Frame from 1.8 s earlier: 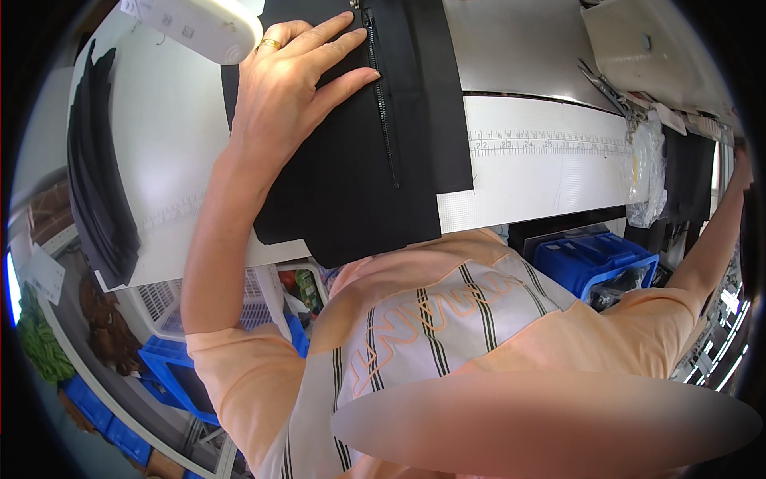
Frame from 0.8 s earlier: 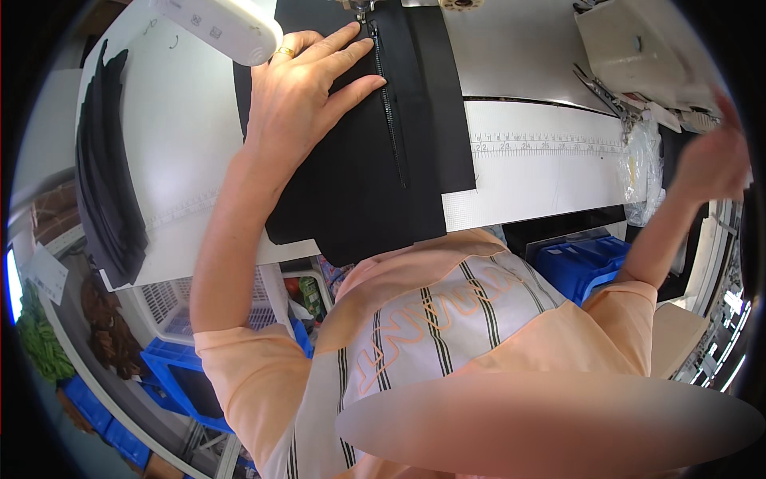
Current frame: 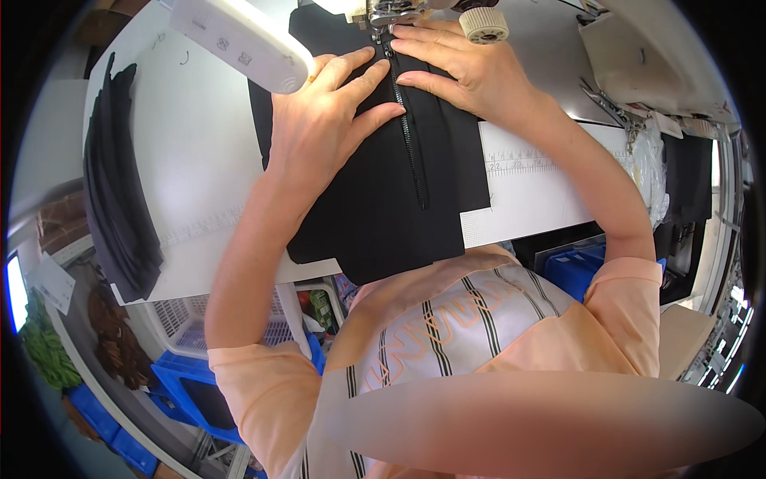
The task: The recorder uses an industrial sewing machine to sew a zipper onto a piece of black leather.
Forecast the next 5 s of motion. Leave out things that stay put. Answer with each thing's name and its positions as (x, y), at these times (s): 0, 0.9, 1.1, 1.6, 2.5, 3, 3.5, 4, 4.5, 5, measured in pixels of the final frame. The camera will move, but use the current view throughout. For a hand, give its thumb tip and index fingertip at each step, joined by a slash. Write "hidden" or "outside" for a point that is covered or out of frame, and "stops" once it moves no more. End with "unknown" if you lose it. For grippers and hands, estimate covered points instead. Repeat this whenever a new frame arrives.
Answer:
black leather piece with zipper: (383, 150) (386, 147) (385, 148) (388, 146) (386, 145) (385, 149) (384, 149) (382, 139) stops
right hand: (407, 78)/(399, 43) (406, 49)/(398, 34) (389, 31)/(399, 38) (390, 39)/(401, 56) (412, 67)/(405, 49) (410, 88)/(404, 63) (414, 87)/(406, 58) (415, 82)/(404, 50) (416, 67)/(413, 43) (393, 23)/(399, 9)

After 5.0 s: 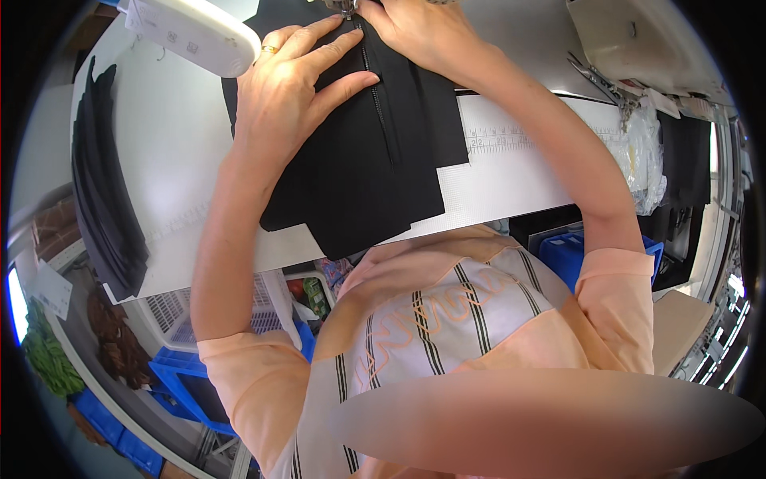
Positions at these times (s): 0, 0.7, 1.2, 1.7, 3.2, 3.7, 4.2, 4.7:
black leather piece with zipper: (357, 117) (355, 121) (351, 117) (343, 117) stops
left hand: (367, 79)/(352, 37) (368, 82)/(348, 40) (362, 83)/(345, 43) (400, 228)/(380, 158) (357, 122)/(343, 114) (368, 171)/(366, 139) (362, 203)/(380, 168) (368, 208)/(379, 174)
right hand: (365, 5)/outside (419, 45)/(384, 22) (413, 50)/(383, 22) (437, 190)/(428, 174) (412, 166)/(395, 158) (411, 198)/(402, 178) (415, 230)/(409, 201) (414, 230)/(410, 205)

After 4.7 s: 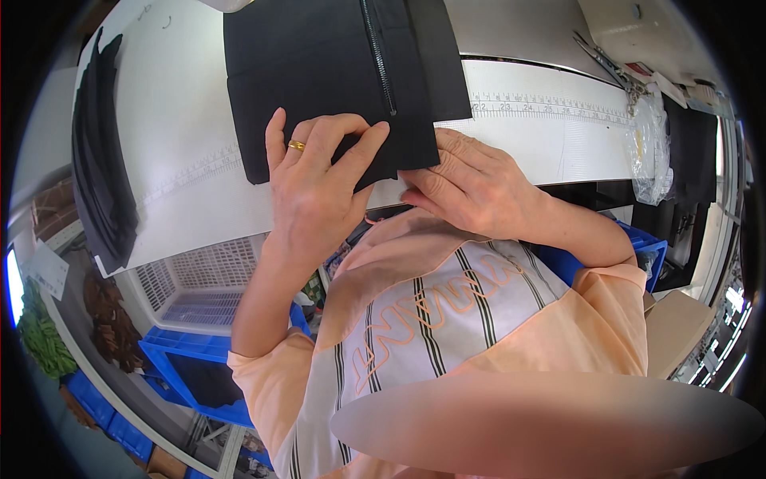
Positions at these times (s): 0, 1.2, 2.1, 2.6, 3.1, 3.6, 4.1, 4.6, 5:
black leather piece with zipper: (345, 74) (344, 68) (351, 64) (354, 57) (350, 27) (350, 37) (346, 17) (344, 3) outside
left hand: (366, 171)/(380, 133) (380, 185)/(385, 133) (370, 96)/(361, 49) (368, 79)/(358, 34) (358, 36)/outside (353, 34)/outside (366, 79)/(361, 40) (353, 29)/outside (366, 41)/(365, 8)
right hand: (414, 196)/(411, 168) (437, 158)/(418, 132) (424, 139)/(402, 115) (420, 122)/(398, 93) (404, 78)/(384, 51) (402, 73)/(382, 48) (399, 62)/(380, 33) (393, 33)/(381, 10) outside

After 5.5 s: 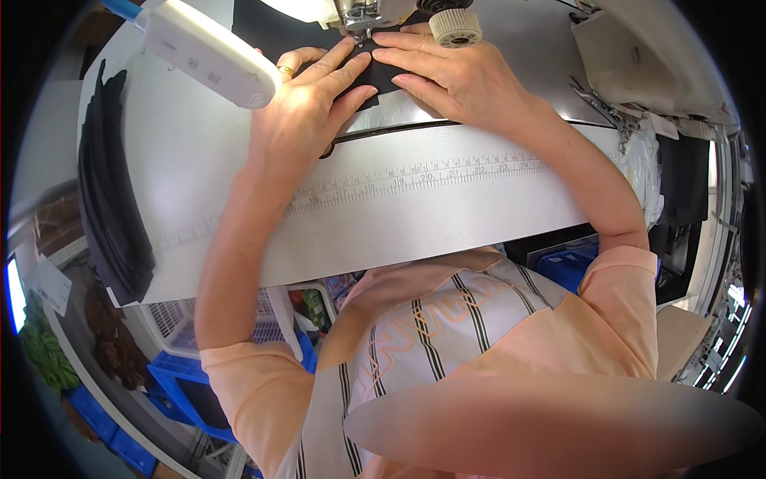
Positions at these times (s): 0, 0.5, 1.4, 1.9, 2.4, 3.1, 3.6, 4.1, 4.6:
black leather piece with zipper: (329, 36) (329, 36) (466, 58) (458, 57) (456, 57) (451, 106) (441, 80) (447, 83) (438, 52)
left hand: (369, 91)/(362, 58) (367, 92)/(363, 58) (338, 75)/(357, 57) (335, 73)/(360, 56) (334, 75)/(352, 60) (348, 136)/(360, 109) (371, 80)/(344, 101) (352, 143)/(382, 117) (336, 86)/(363, 56)

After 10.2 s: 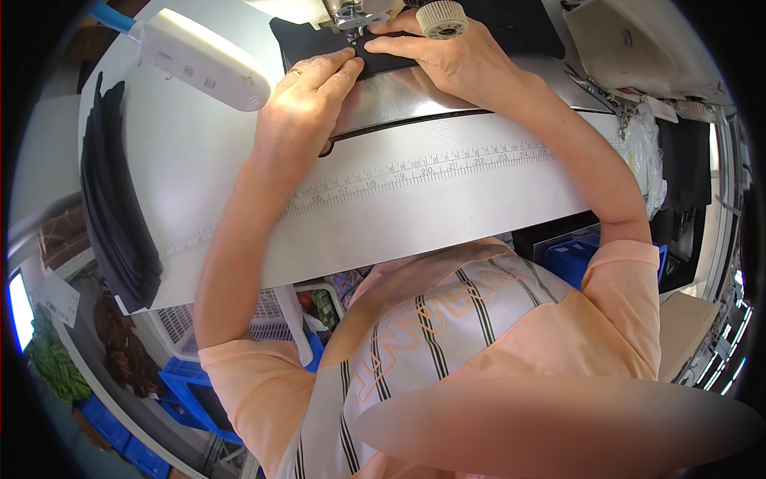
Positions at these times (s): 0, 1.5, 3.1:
black leather piece with zipper: (419, 34) (433, 37) (434, 134)
left hand: (348, 87)/(356, 61) (331, 66)/(341, 47) (378, 109)/(362, 60)
right hand: (400, 57)/(382, 42) (521, 72)/(518, 45) unknown

